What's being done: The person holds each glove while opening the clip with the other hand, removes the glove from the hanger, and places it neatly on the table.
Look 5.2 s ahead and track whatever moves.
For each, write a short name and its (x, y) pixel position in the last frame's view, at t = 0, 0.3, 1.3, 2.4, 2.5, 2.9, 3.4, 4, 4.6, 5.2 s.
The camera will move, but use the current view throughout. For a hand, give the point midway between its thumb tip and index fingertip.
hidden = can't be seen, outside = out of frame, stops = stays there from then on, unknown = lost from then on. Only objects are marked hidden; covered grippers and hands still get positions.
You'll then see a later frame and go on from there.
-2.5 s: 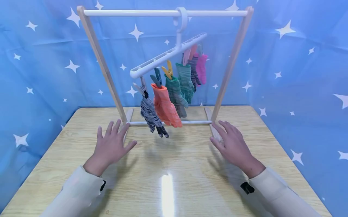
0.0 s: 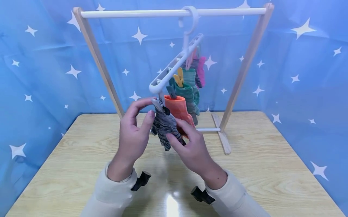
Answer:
black and gray striped glove: (165, 127) (166, 133) (164, 137) (169, 145) stops
gray clothespin: (159, 104) (160, 107) (160, 109) (166, 113) stops
left hand: (158, 107) (160, 106) (165, 98) (169, 105) (170, 105) (168, 104) (168, 103) stops
right hand: (171, 128) (171, 132) (169, 136) (173, 134) stops

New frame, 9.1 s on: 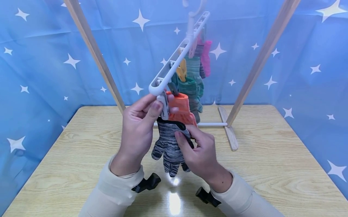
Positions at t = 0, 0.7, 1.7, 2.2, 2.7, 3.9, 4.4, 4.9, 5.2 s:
black and gray striped glove: (172, 145) (173, 146) (172, 147) (173, 147) (174, 146) (172, 147) (171, 150) (196, 146) (207, 141)
white clip hanger: (182, 51) (184, 49) (180, 48) (177, 48) (175, 45) stops
gray clothespin: (164, 107) (164, 106) (158, 100) (153, 92) (130, 84) stops
left hand: (167, 96) (167, 96) (161, 92) (156, 89) (128, 90) (128, 97) stops
right hand: (180, 133) (180, 132) (180, 133) (181, 132) (182, 133) (180, 135) (181, 138) (206, 134) (218, 130)

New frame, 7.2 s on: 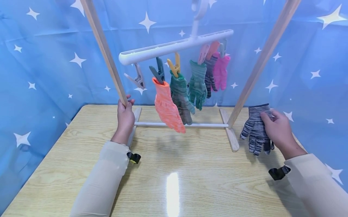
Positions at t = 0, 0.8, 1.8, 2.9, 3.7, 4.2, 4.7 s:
black and gray striped glove: (258, 128) (253, 126) (245, 126) (241, 129) stops
right hand: (266, 113) (259, 112) (256, 117) (251, 125) (250, 126) (254, 116) (248, 115)

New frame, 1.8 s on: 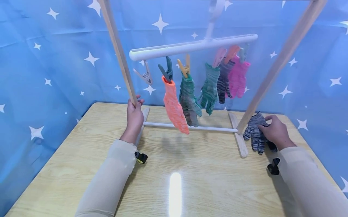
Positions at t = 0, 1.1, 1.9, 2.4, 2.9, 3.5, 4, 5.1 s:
right hand: (267, 123) (261, 131) (261, 132) (266, 122) (260, 120) (238, 124) (218, 124) (181, 116)

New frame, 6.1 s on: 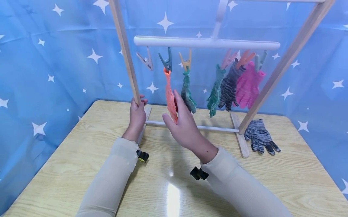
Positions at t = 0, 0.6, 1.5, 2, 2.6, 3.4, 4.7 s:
orange glove: (171, 98) (168, 95) (170, 103) (174, 107) (176, 108) (177, 110) (179, 111)
left hand: (147, 98) (147, 98) (147, 99) (147, 99) (147, 99) (144, 95) (176, 68)
right hand: (173, 101) (173, 97) (173, 109) (177, 112) (179, 114) stops

